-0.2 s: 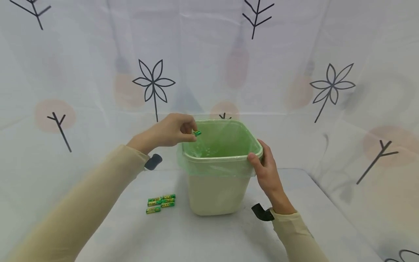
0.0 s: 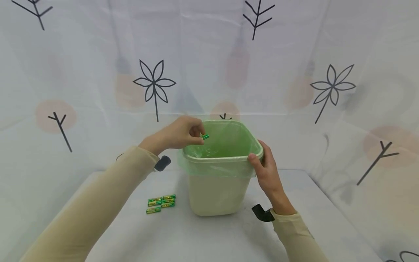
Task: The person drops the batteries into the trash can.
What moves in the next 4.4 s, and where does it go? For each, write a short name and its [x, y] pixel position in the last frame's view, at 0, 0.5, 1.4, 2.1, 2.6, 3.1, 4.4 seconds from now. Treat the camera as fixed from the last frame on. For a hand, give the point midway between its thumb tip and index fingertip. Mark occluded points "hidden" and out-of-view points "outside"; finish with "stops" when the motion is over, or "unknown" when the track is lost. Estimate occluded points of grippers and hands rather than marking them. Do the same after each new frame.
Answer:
green and yellow battery: [204, 137] [215, 144] hidden hidden hidden hidden hidden
left hand: [209, 140] [221, 147] [226, 149] [220, 143] [186, 147] [176, 180] [166, 212]

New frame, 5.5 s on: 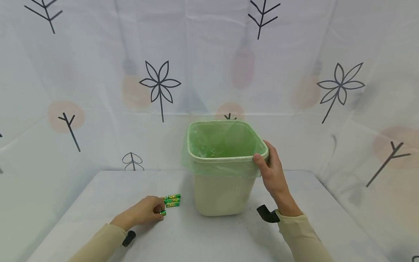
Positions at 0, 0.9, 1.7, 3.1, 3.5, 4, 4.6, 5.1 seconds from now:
green and yellow battery: [161, 213] [162, 197] [172, 166] [223, 242] [223, 242] [230, 248] [238, 255] [208, 222]
left hand: [170, 216] [170, 202] [179, 168] [194, 185] [240, 248] outside outside [217, 227]

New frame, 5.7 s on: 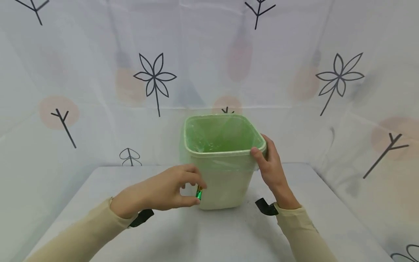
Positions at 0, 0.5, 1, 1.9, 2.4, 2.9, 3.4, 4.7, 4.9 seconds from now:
green and yellow battery: [200, 193] [210, 149] [213, 139] hidden hidden hidden hidden hidden hidden
left hand: [208, 199] [219, 154] [223, 141] [207, 133] [185, 147] [182, 179] [179, 198] [181, 204] [180, 204]

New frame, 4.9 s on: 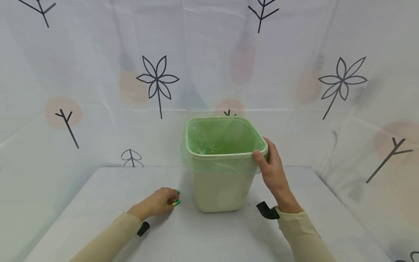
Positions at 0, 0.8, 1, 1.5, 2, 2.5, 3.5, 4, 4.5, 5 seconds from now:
green and yellow battery: [175, 204] [157, 178] [154, 166] [167, 132] [201, 128] [219, 138] hidden hidden hidden hidden
left hand: [181, 206] [162, 181] [159, 167] [170, 134] [204, 130] [223, 139] [228, 140] [204, 136] [179, 155] [174, 185]

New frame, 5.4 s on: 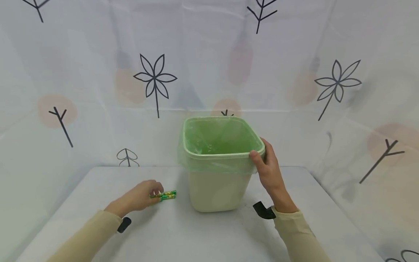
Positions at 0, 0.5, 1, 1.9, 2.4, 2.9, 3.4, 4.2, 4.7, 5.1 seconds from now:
green and yellow battery: [156, 200] [156, 200] [157, 201] [154, 191] [156, 161] [174, 133] [200, 129] [217, 139] [217, 139] hidden
left hand: [166, 198] [164, 202] [163, 204] [159, 193] [160, 163] [177, 135] [204, 129] [223, 139] [223, 140] [222, 136]

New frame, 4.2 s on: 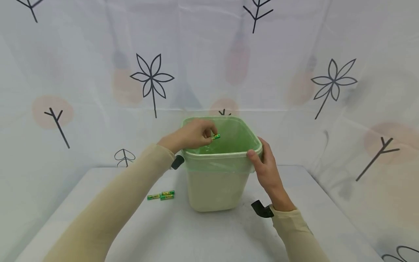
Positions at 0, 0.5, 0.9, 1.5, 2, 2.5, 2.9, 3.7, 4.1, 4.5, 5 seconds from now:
green and yellow battery: [154, 197] [154, 197] [154, 197] [154, 197] [154, 197] [154, 197] [154, 197] [154, 197] [151, 185] [150, 164] [164, 133]
left hand: [220, 138] [220, 139] [219, 135] [181, 137] [169, 169] [165, 191] [163, 196] [162, 199] [157, 187] [155, 166] [170, 135]

